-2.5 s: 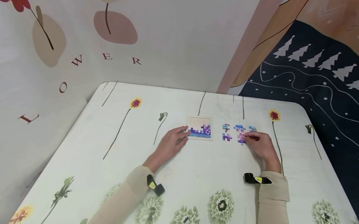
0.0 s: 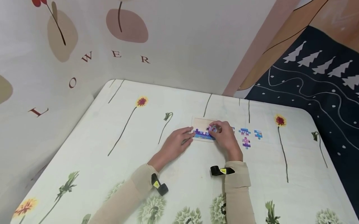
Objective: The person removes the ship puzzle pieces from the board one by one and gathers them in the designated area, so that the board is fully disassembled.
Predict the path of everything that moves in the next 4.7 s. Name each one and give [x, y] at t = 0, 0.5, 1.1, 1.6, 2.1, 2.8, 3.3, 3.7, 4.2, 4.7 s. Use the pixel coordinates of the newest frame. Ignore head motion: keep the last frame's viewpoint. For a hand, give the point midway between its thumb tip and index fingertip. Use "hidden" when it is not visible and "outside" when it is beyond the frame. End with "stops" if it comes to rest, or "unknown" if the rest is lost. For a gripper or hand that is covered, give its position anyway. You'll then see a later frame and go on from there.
purple puzzle piece with dark tab: [211, 129] [211, 129] [211, 128] [211, 129] [212, 129] [212, 129] [212, 130] [215, 127] [250, 135] [260, 145]
right hand: [205, 129] [207, 128] [207, 128] [207, 128] [208, 129] [208, 128] [208, 127] [213, 125] [249, 132] [259, 143]

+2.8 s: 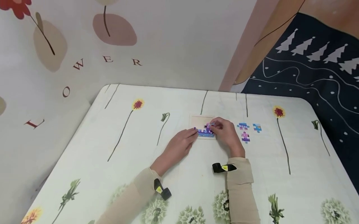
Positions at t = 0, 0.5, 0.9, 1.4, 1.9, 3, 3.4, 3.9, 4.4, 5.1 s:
purple puzzle piece with dark tab: [209, 127] [209, 127] [212, 125] [248, 130] [259, 140] stops
left hand: [191, 138] [204, 144] stops
right hand: [205, 126] [205, 125] [210, 122] [247, 127] [258, 137] [258, 137] [255, 130] [201, 123] [191, 128] [190, 129]

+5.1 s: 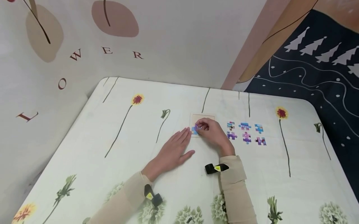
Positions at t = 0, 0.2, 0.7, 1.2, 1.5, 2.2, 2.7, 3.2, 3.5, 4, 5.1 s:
blue corner puzzle piece: [195, 129] [195, 130] [196, 128] [198, 125] [211, 127] [232, 147] stops
right hand: [191, 128] [192, 128] [192, 126] [196, 121] [208, 124] [230, 146] [229, 146] [229, 146] [224, 136] [200, 125] [196, 131]

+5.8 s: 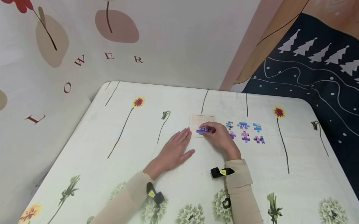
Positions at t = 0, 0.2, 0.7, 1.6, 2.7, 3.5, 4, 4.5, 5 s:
blue ship hull edge puzzle piece: [202, 131] [202, 130] [205, 127] [249, 148] stops
right hand: [196, 130] [198, 130] [201, 128] [248, 146] [245, 147] [233, 138] [213, 131] [203, 128] [204, 131]

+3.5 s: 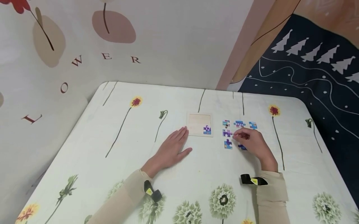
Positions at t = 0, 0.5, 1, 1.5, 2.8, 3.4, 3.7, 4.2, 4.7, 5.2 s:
right hand: [230, 137] [210, 130] [200, 127] [201, 130] [203, 128] stops

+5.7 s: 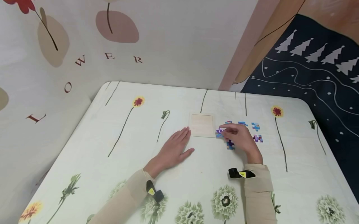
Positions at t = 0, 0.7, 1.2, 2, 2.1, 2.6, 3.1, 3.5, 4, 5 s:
purple and blue corner puzzle piece: [220, 133] [234, 135] [246, 140] [259, 145] [261, 147] stops
right hand: [217, 130] [231, 132] [243, 136] [258, 142] [260, 143] [261, 146] stops

